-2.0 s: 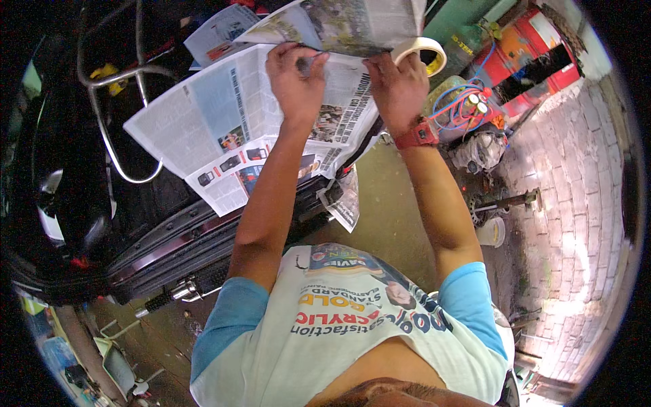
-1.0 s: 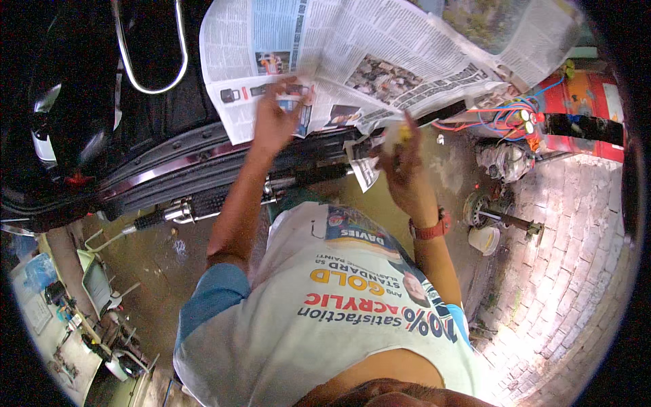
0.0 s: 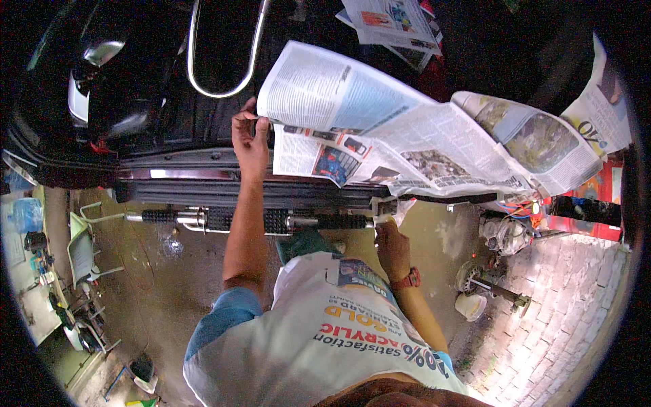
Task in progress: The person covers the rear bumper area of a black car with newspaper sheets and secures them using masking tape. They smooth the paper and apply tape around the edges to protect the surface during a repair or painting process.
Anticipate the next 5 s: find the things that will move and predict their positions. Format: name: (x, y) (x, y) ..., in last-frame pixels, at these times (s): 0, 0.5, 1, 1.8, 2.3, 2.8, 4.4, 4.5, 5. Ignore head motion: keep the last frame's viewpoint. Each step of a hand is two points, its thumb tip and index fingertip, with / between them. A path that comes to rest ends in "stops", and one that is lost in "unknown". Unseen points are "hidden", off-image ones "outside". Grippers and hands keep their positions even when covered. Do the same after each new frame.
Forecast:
masking tape roll: (379, 233) (391, 256) (391, 252) (391, 253) (390, 271) (388, 269) (382, 270) (384, 271) (390, 217)
newspaper sheet with pale blue column: (381, 132) (376, 123) (389, 119) (397, 127) stops
folded newspaper with white photo pages: (392, 20) (392, 20) (392, 20) (392, 20) (393, 9) outside (301, 4) stops
newspaper section with blue ad: hidden hidden hidden hidden hidden (395, 17) (394, 20) (396, 22) outside
left hand: (265, 117)/(255, 115) (244, 72)/(242, 71) (310, 86)/(300, 80) (285, 56)/(255, 48) (353, 11)/(354, 8) outside (353, 36)/(357, 20) (362, 35)/(361, 31) (295, 4)/(283, 2)
right hand: (376, 233)/(376, 226) (391, 253)/(391, 256) (390, 248)/(390, 250) (390, 252)/(391, 250) (390, 268)/(388, 268) (386, 266)/(386, 267) (382, 270)/(382, 271) (384, 267)/(384, 269) (390, 221)/(410, 200)

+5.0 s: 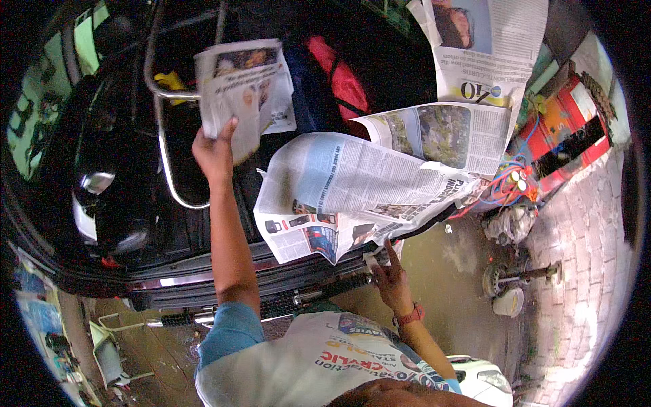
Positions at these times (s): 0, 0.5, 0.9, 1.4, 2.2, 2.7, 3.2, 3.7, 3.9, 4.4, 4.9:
masking tape roll: (372, 265) hidden hidden hidden (308, 138) (245, 195) hidden hidden hidden hidden hidden
newspaper with yellow and purple ad: hidden hidden (356, 280) (346, 324) (304, 103) stops
newspaper section with blue ad: (240, 94) (320, 289) (258, 368) (234, 363) (179, 285) (159, 249) (228, 280) (338, 325) (300, 321) (281, 284) (298, 153)
newspaper sheet with red ad: hidden hidden hidden hidden hidden hidden hidden hidden (358, 292) (430, 316) (419, 299)
left hand: (233, 120)/(224, 119) (350, 309)/(339, 292) (232, 338)/(217, 320) (205, 339)/(194, 333) (176, 306)/(183, 314) (134, 269)/(138, 265) (138, 209)/(141, 199) (320, 294)/(319, 283) (275, 292)/(251, 271) (214, 229)/(189, 208) (209, 87)/(209, 80)
right hand: (373, 267)/(385, 244) (323, 301)/(322, 284) (395, 283)/(394, 276) (361, 307)/(357, 299) (312, 104)/(311, 107) (207, 223)/(220, 187) (272, 273)/(281, 264) (320, 321)/(329, 307) (357, 315)/(349, 308) (497, 309)/(491, 289) (492, 378)/(492, 365)

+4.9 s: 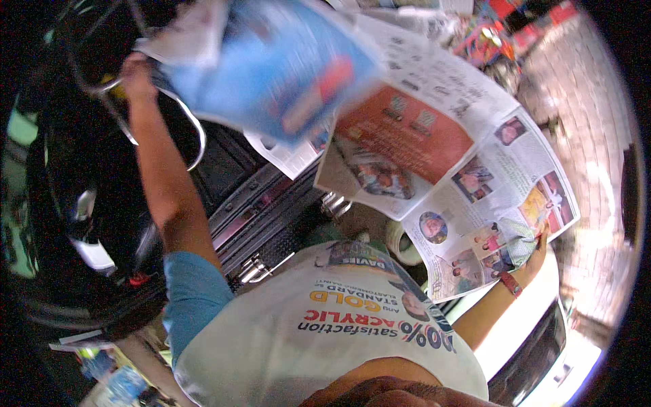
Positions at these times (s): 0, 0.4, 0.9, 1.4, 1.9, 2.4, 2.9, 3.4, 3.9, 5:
masking tape roll: hidden hidden hidden (427, 197) (475, 183) (407, 224) (425, 226) (450, 231) (500, 198) (461, 239)
newspaper section with blue ad: (264, 66) outside outside (252, 1) stops
newspaper sheet with red ad: (448, 163) (472, 212) (472, 220) (440, 177) (413, 208) (381, 182) (379, 223) (436, 249) (458, 259) (434, 257)
left hand: (144, 60)/(141, 54) (183, 10)/(174, 12) (215, 22)/(194, 30) (409, 156)/(391, 141) (364, 171)/(343, 143) (322, 85)/(324, 72) (224, 214)/(212, 176) (422, 262)/(442, 236) (456, 250)/(463, 229) (432, 240)/(431, 226)
right hand: (546, 229)/(541, 216) (550, 271)/(546, 265) (535, 254)/(533, 247) (397, 221)/(411, 192) (450, 197)/(464, 170) (378, 257)/(388, 232) (408, 250)/(410, 245) (441, 259)/(439, 256) (478, 216)/(487, 201) (457, 241)/(455, 237)

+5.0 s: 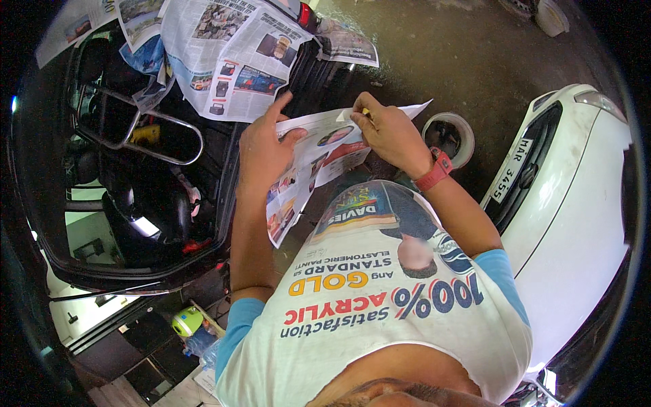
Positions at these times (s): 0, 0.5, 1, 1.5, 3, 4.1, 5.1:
masking tape roll: (366, 113) (378, 102) (387, 93) hidden (300, 64) (358, 61) (300, 64)
newspaper sheet with red ad: (320, 148) (328, 148) (297, 146) (273, 146) (280, 122) (301, 144) (322, 134)
left hand: (303, 130)/(295, 115) (304, 141)/(299, 132) (237, 138)/(235, 134) (207, 134)/(204, 130) (268, 107)/(244, 83) (283, 131)/(280, 128) (262, 175)/(255, 172)
right hand: (351, 117)/(357, 113) (306, 132)/(310, 118) (384, 99)/(374, 77) (361, 92)/(354, 76) (284, 96)/(286, 87) (347, 74)/(345, 69) (291, 100)/(291, 95)

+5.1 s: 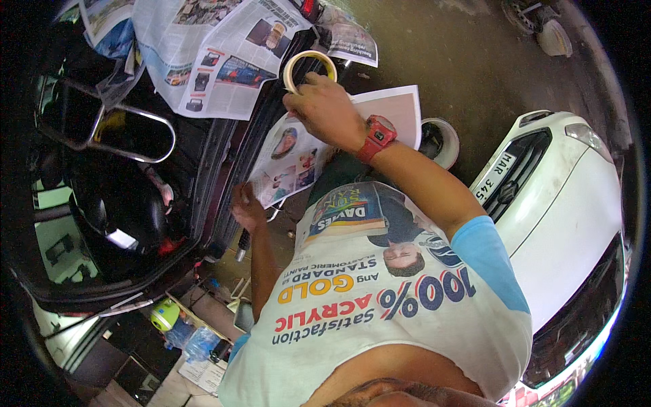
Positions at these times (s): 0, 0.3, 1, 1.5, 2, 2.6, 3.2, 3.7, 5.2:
masking tape roll: (309, 72) (304, 58) (340, 42) (345, 49) (351, 54) (357, 59) (367, 55) (375, 52) hidden
newspaper sheet with red ad: (320, 148) (231, 142) (284, 76) (286, 78) (284, 82) (293, 82) (303, 81) (304, 62) (306, 74)
left hand: (248, 184)/(240, 180) (155, 144)/(149, 144) (279, 35)/(294, 27) (279, 34)/(288, 26) (286, 30)/(282, 13) (305, 55)/(308, 37) (315, 55)/(300, 37) (274, 25)/(263, 21) (334, 39)/(335, 38)
right hand: (295, 115)/(295, 109) (276, 93)/(280, 87) (308, 42)/(314, 40) (309, 31)/(316, 33) (309, 31)/(317, 31) (327, 60)/(334, 61) (341, 47)/(349, 48) (344, 52)/(351, 50) (347, 40)/(351, 39)

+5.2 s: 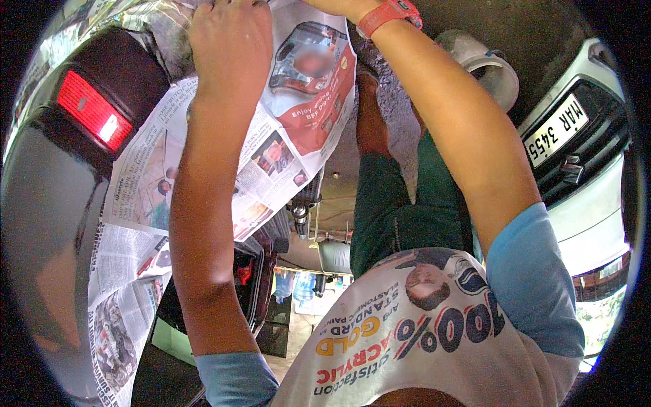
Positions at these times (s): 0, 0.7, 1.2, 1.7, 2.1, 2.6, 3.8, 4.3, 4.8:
masking tape roll: hidden hidden hidden (357, 0) outside outside hidden hidden (437, 31)
newspaper sheet with red ad: (254, 137) (254, 141) (254, 133) (230, 131) (264, 126) (261, 124) (262, 127) (267, 122) (226, 144)
left hand: (251, 18)/(253, 10) (256, 6)/(258, 1) (310, 25)/(313, 3) outside outside outside outside outside (344, 15)/outside
right hand: outside outside outside (352, 14)/outside (336, 5)/outside (323, 10)/outside outside outside (430, 26)/(429, 26)

